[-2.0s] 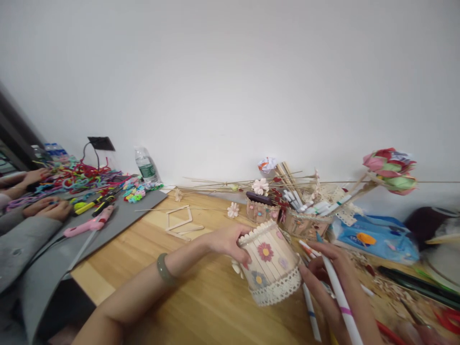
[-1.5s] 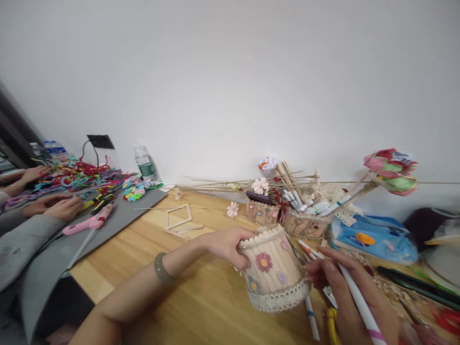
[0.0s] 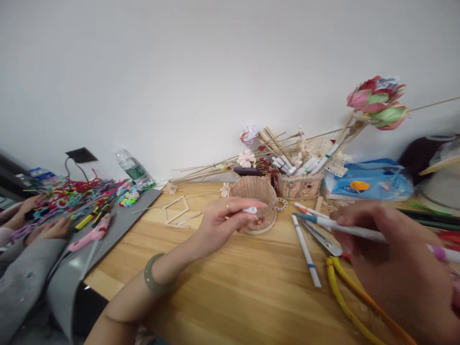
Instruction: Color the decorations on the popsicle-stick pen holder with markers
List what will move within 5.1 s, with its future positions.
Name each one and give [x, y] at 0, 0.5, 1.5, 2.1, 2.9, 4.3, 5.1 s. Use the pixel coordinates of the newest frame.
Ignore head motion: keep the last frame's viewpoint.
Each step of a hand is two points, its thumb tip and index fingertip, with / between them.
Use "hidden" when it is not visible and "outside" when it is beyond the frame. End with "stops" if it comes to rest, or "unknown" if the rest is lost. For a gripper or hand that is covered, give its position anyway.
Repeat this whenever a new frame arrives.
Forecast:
popsicle-stick pen holder with lace trim and flowers: [254, 203] [254, 203] [254, 203] [258, 206] [269, 225] [267, 226] [257, 207]
white marker with blue tip and purple band: [385, 238] [372, 255] [379, 302] [380, 228] [307, 225] [324, 246] [383, 215]
small white marker cap: [250, 210] [269, 233] [291, 288] [300, 204] [286, 181] [307, 186] [403, 156]
left hand: [255, 213]/[263, 209] [273, 239]/[277, 234] [297, 300]/[295, 300] [259, 212]/[258, 220] [257, 211]/[254, 217] [261, 241]/[267, 232] [245, 227]/[248, 222]
right hand: [362, 195]/[339, 229] [323, 222]/[334, 258] [321, 254]/[329, 300] [370, 195]/[326, 208] [277, 241]/[288, 195] [293, 236]/[285, 228] [342, 206]/[344, 201]

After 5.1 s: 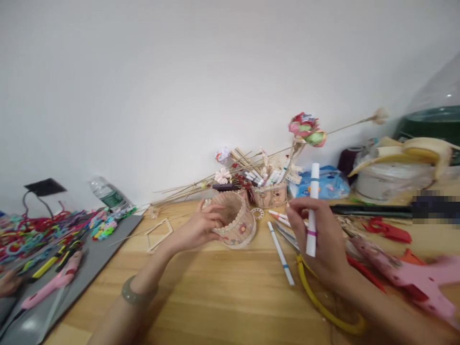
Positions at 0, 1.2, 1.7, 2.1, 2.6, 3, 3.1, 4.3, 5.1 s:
popsicle-stick pen holder with lace trim and flowers: [234, 219] [236, 223] [239, 227] [240, 227] [255, 233] [277, 226] [283, 231] [318, 334] [305, 256]
white marker with blue tip and purple band: [313, 213] [286, 172] hidden hidden hidden hidden hidden hidden hidden
left hand: [226, 240]/[228, 235] [224, 210]/[227, 211] [223, 218]/[227, 216] [218, 219]/[222, 216] [233, 222]/[236, 218] [256, 202]/[258, 199] [262, 200]/[264, 201] [328, 268]/[294, 274] [322, 224]/[317, 229]
right hand: [290, 210]/[289, 206] [278, 172]/[278, 166] [261, 175]/[263, 167] unknown

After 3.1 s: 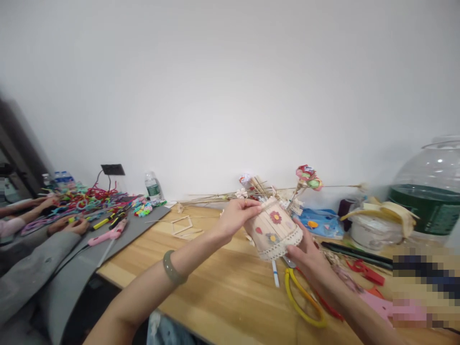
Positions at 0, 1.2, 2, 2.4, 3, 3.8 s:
popsicle-stick pen holder with lace trim and flowers: [274, 229] [276, 261] [280, 241] [283, 230] [296, 226] [298, 232]
left hand: [265, 206]/[266, 210] [286, 234]/[273, 244] [293, 224]/[293, 232] [274, 200]/[279, 209] [280, 251]/[282, 196] [284, 249]/[292, 204]
right hand: [287, 240]/[289, 217] [314, 273]/[325, 248] [283, 260]/[284, 215] [289, 247]/[291, 212] [297, 243]/[315, 208] [316, 227]/[314, 223]

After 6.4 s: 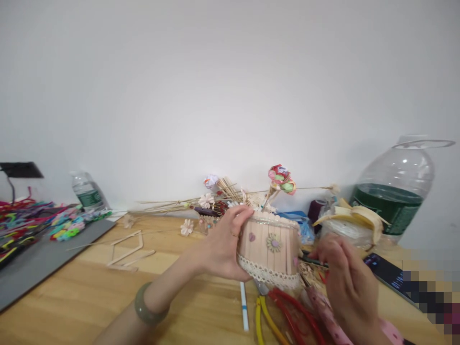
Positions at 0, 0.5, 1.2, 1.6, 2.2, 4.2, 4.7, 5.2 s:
popsicle-stick pen holder with lace trim and flowers: [270, 250] [268, 251] [268, 255] [268, 242] [283, 229] [252, 215] [253, 221] [248, 214]
left hand: [253, 277]/[255, 210] [254, 278]/[259, 216] [257, 280]/[269, 228] [261, 274]/[255, 209] [265, 273]/[227, 190] [221, 215]/[267, 220] [253, 243]/[255, 222] [245, 236]/[249, 217]
right hand: [328, 243]/[321, 261] [298, 248]/[291, 240] [296, 251]/[292, 258] [323, 229]/[317, 214] [297, 244]/[286, 218] unknown

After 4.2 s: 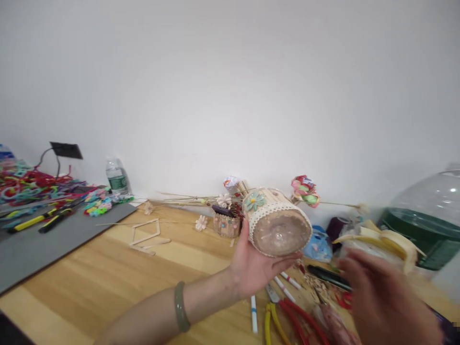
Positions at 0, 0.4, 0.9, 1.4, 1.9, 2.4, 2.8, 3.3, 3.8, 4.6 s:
popsicle-stick pen holder with lace trim and flowers: [275, 222] [277, 227] [273, 221] [274, 220] [285, 234] [281, 237] [286, 237] [278, 228] [283, 229] [278, 225]
left hand: [245, 217]/[290, 229] [279, 249]/[277, 229] [271, 241]/[271, 223] [241, 217]/[288, 228] [248, 224]/[305, 241] [252, 232]/[298, 242] [250, 231]/[304, 248] [253, 232]/[291, 234] [251, 229]/[296, 237] [255, 234]/[284, 229]

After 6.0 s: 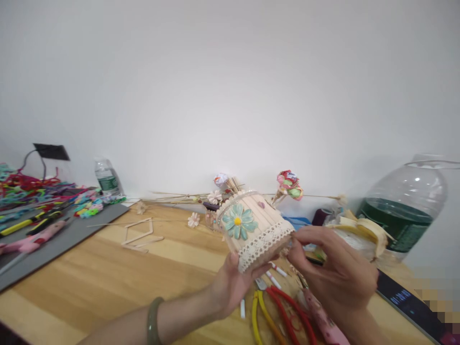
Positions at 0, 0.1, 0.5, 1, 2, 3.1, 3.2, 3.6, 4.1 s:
popsicle-stick pen holder with lace trim and flowers: [254, 230] [244, 239] [211, 337] [195, 320] [206, 323] stops
left hand: [234, 249]/[265, 238] [223, 270]/[253, 248] [157, 284]/[177, 251] outside/[224, 312] outside/[233, 328] outside/[235, 319] outside/[235, 320] outside/[235, 317] outside/[237, 318]
right hand: [297, 237]/[295, 243] [290, 249]/[287, 256] [246, 285]/[235, 299] [233, 314]/[221, 329] [256, 337]/[235, 334] unknown

